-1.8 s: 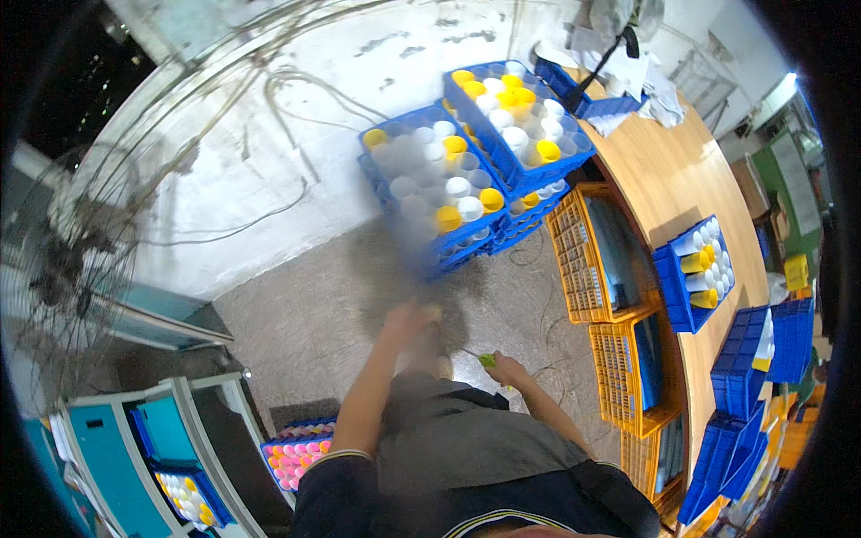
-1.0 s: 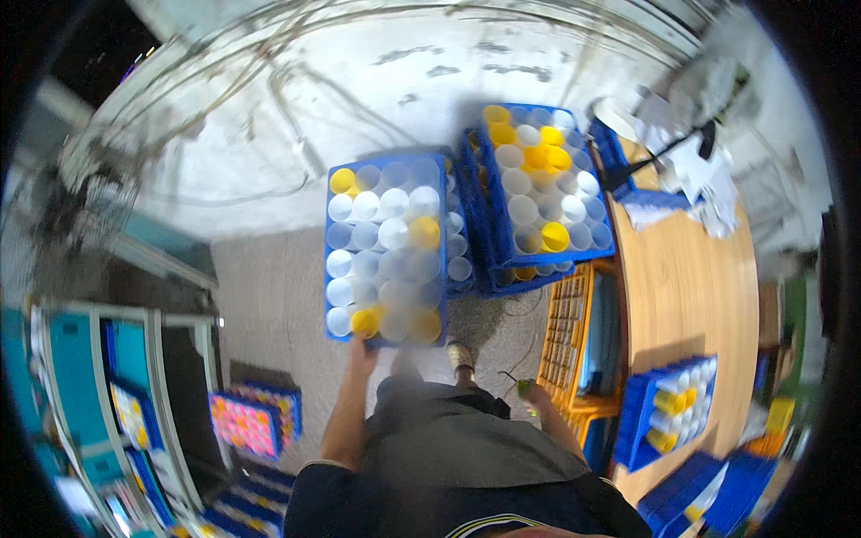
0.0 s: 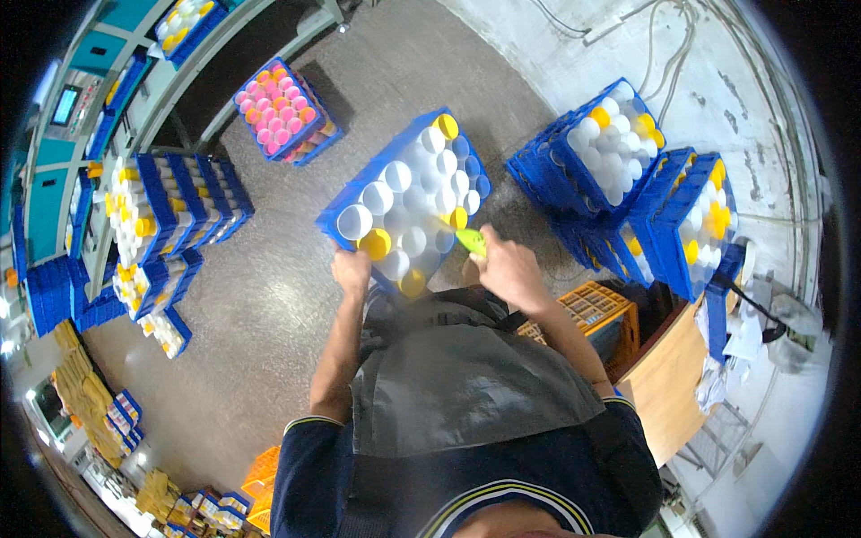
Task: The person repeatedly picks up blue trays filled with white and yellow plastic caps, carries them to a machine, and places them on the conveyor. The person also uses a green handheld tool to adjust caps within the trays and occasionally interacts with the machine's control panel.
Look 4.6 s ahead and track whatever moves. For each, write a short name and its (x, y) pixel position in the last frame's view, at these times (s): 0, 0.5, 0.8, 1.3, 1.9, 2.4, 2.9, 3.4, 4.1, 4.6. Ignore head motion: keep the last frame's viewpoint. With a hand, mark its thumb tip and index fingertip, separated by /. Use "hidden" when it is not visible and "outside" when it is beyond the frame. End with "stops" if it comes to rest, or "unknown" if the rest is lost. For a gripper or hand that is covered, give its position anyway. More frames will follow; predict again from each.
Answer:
blue tray of white and yellow caps: (408, 202) (402, 207) (414, 225) (427, 240) (414, 237) (413, 235) (398, 233) (375, 235) (328, 236) (325, 213)
green air blow gun: (471, 241) (512, 165) (517, 184) (484, 249) (482, 294) (525, 207) (529, 216) (489, 243) (407, 265) (442, 185)
left hand: (360, 246)/(345, 243) (349, 260)/(345, 259) (358, 269)/(352, 270) (376, 273)/(346, 263) (367, 263)/(358, 266) (357, 285)/(357, 293) (348, 290)/(349, 301) (337, 290)/(340, 297) (314, 271)/(318, 277) (313, 267)/(315, 271)
right hand: (479, 261)/(486, 239) (511, 183)/(526, 163) (520, 199)/(531, 174) (496, 272)/(497, 243) (493, 306)/(496, 284) (527, 222)/(537, 206) (531, 230)/(540, 215) (492, 256)/(499, 232) (412, 283)/(420, 258) (445, 203)/(454, 177)

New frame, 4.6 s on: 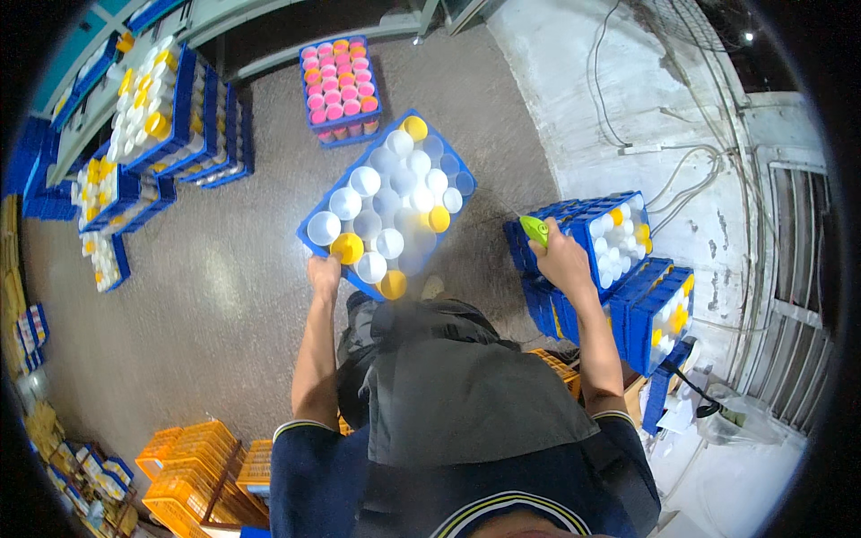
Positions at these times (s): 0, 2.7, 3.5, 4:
blue tray of white and yellow caps: (386, 206) outside stops
left hand: (336, 254)/(333, 259) (145, 87)/(130, 94) stops

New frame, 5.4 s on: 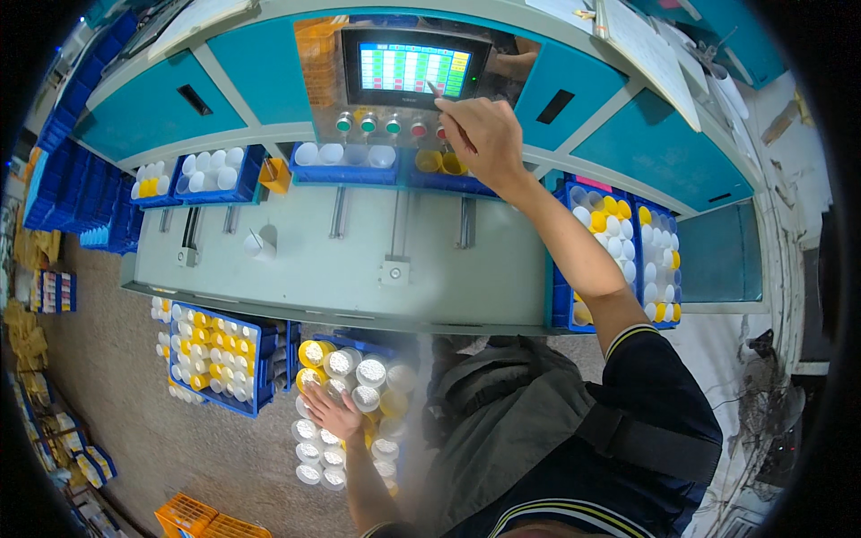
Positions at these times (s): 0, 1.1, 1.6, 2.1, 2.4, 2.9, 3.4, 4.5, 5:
red pen: (451, 116) (446, 121) (406, 113) (448, 120) (457, 119) hidden hidden (706, 129) (693, 139)
right hand: (445, 117)/(444, 108) (444, 119)/(438, 112) (408, 122)/(402, 113) (447, 124)/(446, 118) (460, 127)/(457, 121) (413, 168)/(400, 134) (430, 168)/(425, 149) (715, 130)/(700, 111) (694, 129)/(690, 123)

